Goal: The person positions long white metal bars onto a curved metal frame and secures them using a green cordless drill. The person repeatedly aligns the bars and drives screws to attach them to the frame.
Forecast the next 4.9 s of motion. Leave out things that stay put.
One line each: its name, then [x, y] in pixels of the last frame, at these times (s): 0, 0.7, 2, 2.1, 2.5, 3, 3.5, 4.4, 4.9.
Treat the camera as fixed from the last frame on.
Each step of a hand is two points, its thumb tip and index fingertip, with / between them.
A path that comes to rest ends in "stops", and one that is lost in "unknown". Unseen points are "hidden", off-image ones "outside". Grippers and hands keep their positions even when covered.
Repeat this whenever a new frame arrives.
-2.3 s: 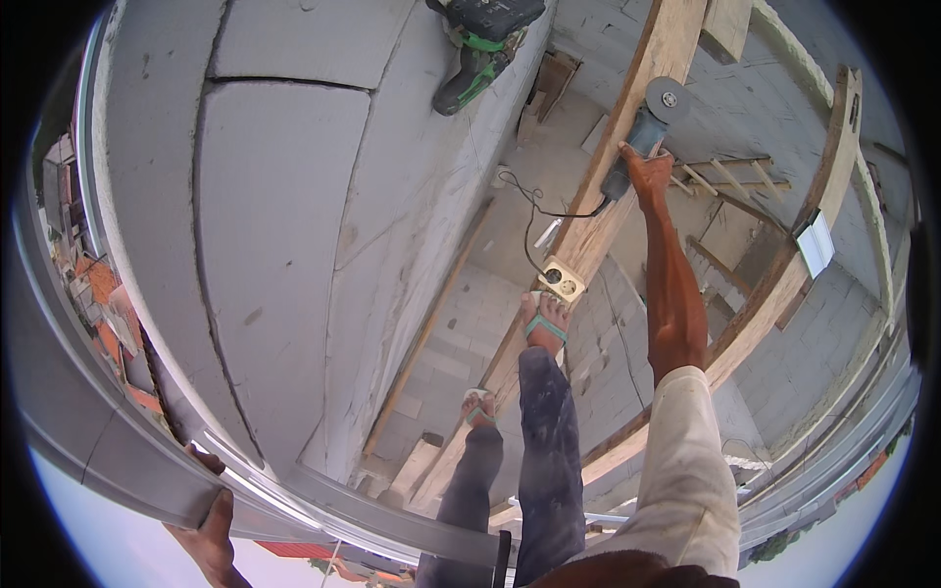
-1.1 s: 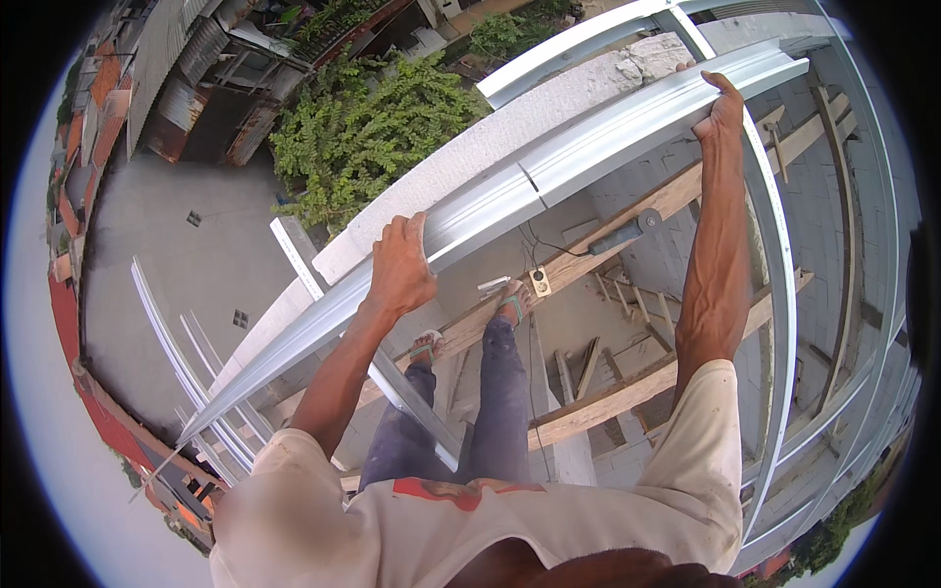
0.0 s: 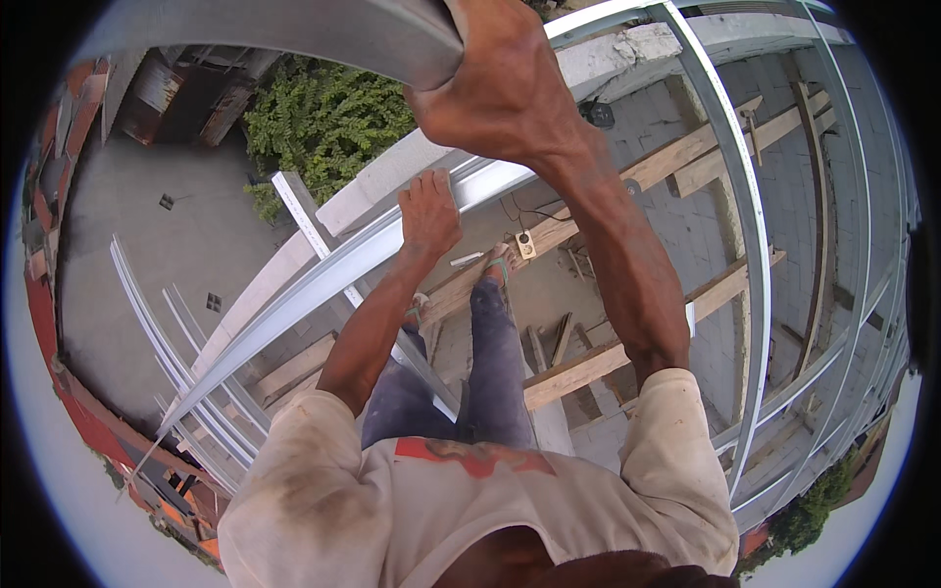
long white metal channel bar: [331, 276] [329, 299] [195, 393] [293, 338] [349, 300] [346, 305] [340, 311] [304, 332] [298, 337]
short white metal channel bar: [353, 26] [358, 36] [406, 262] [336, 248] [767, 166] [714, 223] [625, 172] [446, 237] [470, 262]
left hand: [448, 209]/[442, 171] [449, 235]/[445, 196] [473, 262]/[469, 228] [474, 257]/[467, 224] [460, 250]/[455, 214] [468, 256]/[459, 218] [469, 253]/[464, 213] [472, 275]/[479, 255] [413, 333]/[422, 302]
right hand: [409, 67]/outside [440, 96]/[427, 23] [339, 283]/[327, 265] [332, 250]/[319, 226] [768, 151]/[779, 134] [738, 184]/[730, 183] [591, 230]/[635, 192] [456, 269]/[428, 207] [457, 287]/[416, 250]

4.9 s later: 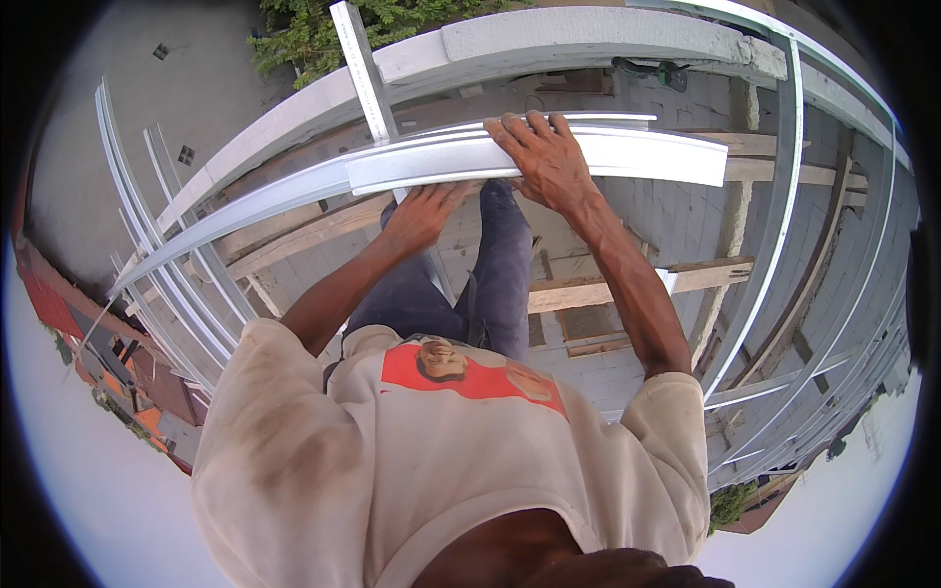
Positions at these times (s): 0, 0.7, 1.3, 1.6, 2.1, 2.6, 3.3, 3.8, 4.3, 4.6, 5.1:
long white metal channel bar: [309, 187] [306, 185] [301, 193] [286, 196] [290, 197] [287, 199] [282, 204] [288, 197] [288, 197] [287, 195] [281, 201]
short white metal channel bar: [541, 154] [546, 143] [563, 139] [555, 132] [553, 130] [547, 140] [565, 109] [554, 126] [555, 132] stops
left hand: [442, 208]/[464, 178] [449, 178]/[444, 109] [459, 146]/[445, 115] [462, 147]/[439, 117] [450, 169]/[438, 126] [459, 180]/[450, 109] [443, 169]/[442, 98] [451, 183]/[449, 101] [477, 159]/[454, 115] [478, 119]/[449, 120] [479, 119]/[455, 119]
right hand: [512, 174]/[491, 122] [513, 158]/[491, 127] [591, 148]/[582, 138] [578, 129]/[580, 133] [580, 123]/[587, 137] [677, 148]/[668, 143] [680, 123]/[675, 144] [664, 134]/[649, 131] stops

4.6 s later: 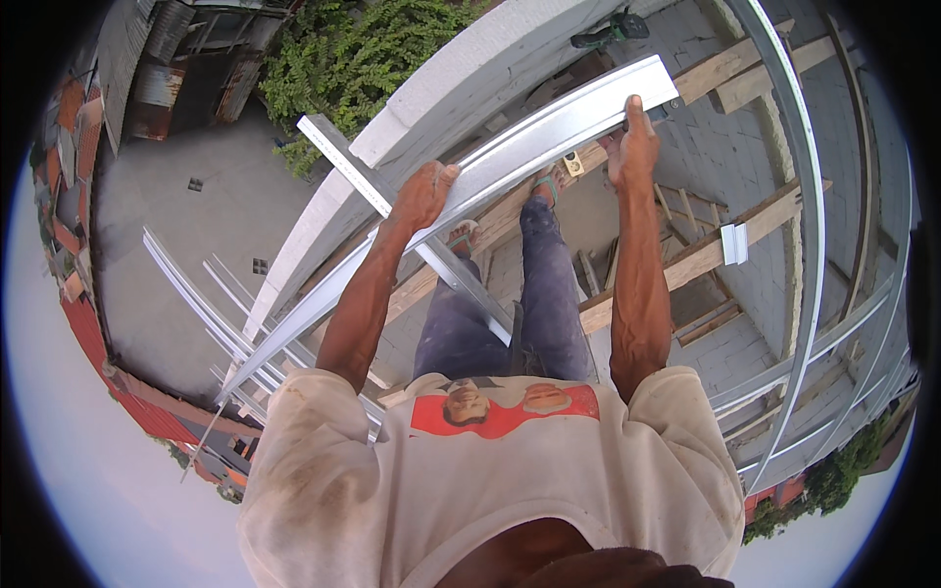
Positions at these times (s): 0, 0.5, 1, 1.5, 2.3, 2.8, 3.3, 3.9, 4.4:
long white metal channel bar: [326, 291] [323, 297] [326, 306] [327, 309] [332, 311] [353, 304] [333, 324] [363, 296] [338, 313]
short white metal channel bar: [532, 143] [534, 146] [543, 159] [562, 158] [582, 159] [579, 170] [558, 182] [741, 124] [576, 173]
left hand: [455, 167]/[440, 176] [456, 167]/[446, 173] [462, 184]/[451, 188] [484, 212]/[458, 185] [478, 196]/[463, 201] [495, 224]/[468, 196] [473, 265]/[439, 219] [457, 267]/[437, 219] [445, 278]/[421, 223]
right hand: [633, 98]/[625, 100] [629, 98]/[616, 97] [633, 106]/[623, 98] [675, 106]/[656, 92] [714, 109]/[691, 95] [722, 102]/[695, 92] [703, 74]/[678, 68] [834, 52]/[755, 18] [483, 252]/[473, 219]

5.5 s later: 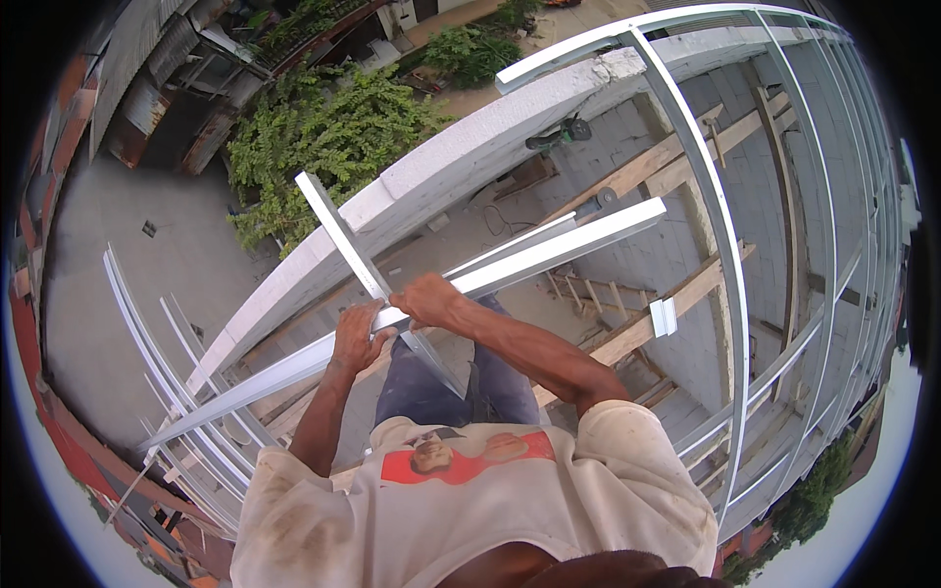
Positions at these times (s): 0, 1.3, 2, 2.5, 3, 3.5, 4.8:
long white metal channel bar: [291, 369] [277, 382] [307, 361] [287, 371] [296, 364] [319, 354] [308, 363]
short white metal channel bar: [522, 262] [506, 251] [530, 235] [543, 243] [536, 244] [533, 248] [524, 249]
left hand: [393, 332]/[381, 301] [386, 314]/[382, 301] [484, 300]/[466, 233] [494, 298]/[485, 242] [505, 254]/[478, 254] [509, 289]/[488, 245] [516, 284]/[498, 232]
right hand: [412, 328]/[408, 301] [567, 239]/[556, 232] [543, 230]/[546, 227] [546, 233]/[547, 229] [546, 234]/[543, 226] [548, 235]/[543, 224] [567, 201]/[583, 201]

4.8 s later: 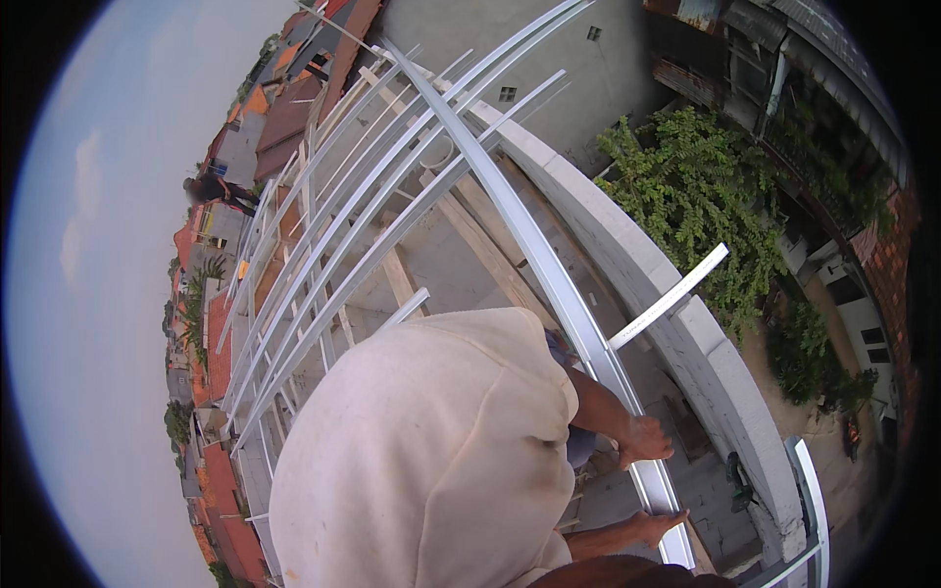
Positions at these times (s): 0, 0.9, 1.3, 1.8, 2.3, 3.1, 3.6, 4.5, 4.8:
long white metal channel bar: [537, 250] [580, 272] [594, 279] [590, 271] [592, 273] [593, 271] [592, 269] [588, 267] [608, 285]
short white metal channel bar: [647, 470] [687, 441] [682, 447] [684, 448] [692, 455] [657, 458] [666, 435] [665, 425] [673, 428]
left hand: [617, 467]/[666, 448] [660, 441]/[695, 415] [643, 416]/[680, 392] [630, 383]/[665, 362] [634, 383]/[667, 361] [609, 385]/[648, 370] [618, 378]/[660, 357] stops
right hand: [684, 507]/[681, 518] [735, 482]/[721, 486] [720, 518]/[719, 506] [718, 526]/[719, 511] [726, 526]/[724, 514] [689, 516]/[682, 516] [688, 487]/[688, 491] [687, 475]/[690, 470] [700, 480]/[712, 467]

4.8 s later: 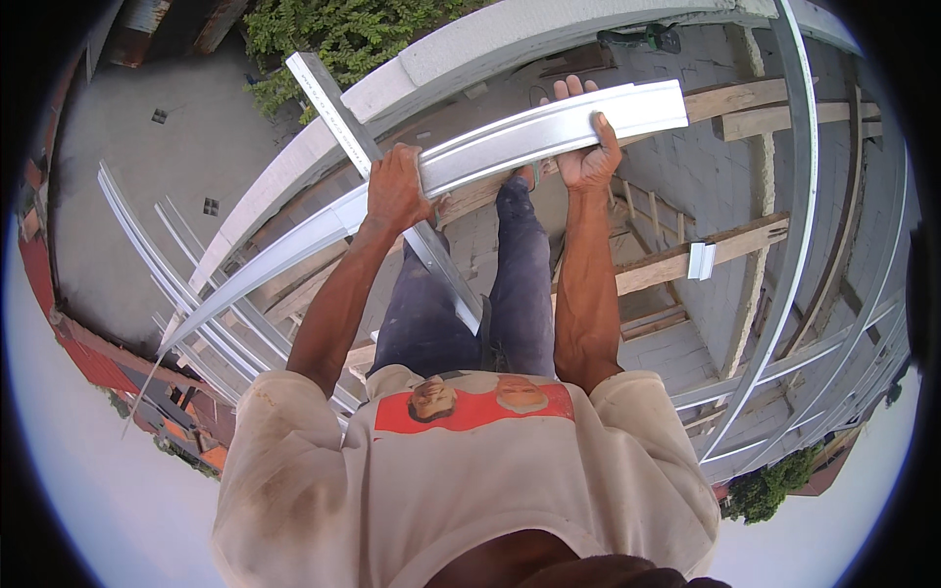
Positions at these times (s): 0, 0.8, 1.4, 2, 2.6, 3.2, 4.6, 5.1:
long white metal channel bar: [306, 238] [307, 238] [302, 242] [307, 242] [343, 223] [327, 226] [275, 259] [272, 267]
short white metal channel bar: [515, 140] [539, 133] [561, 124] [559, 122] [582, 114] [559, 107] [552, 107] [550, 102]
left hand: [439, 199]/[418, 150] [430, 201]/[412, 150] [434, 198]/[410, 150] [433, 194]/[412, 151] [425, 193]/[409, 147] [436, 186]/[419, 131] [401, 200]/[379, 152] [348, 303]/[352, 294]
right hand: [599, 115]/[591, 86] [681, 108]/[661, 87] [728, 102]/[712, 82] [599, 125]/[572, 84] [582, 124]/[562, 99] [537, 340]/[543, 327] [545, 305]/[549, 297] [542, 301]/[546, 294]

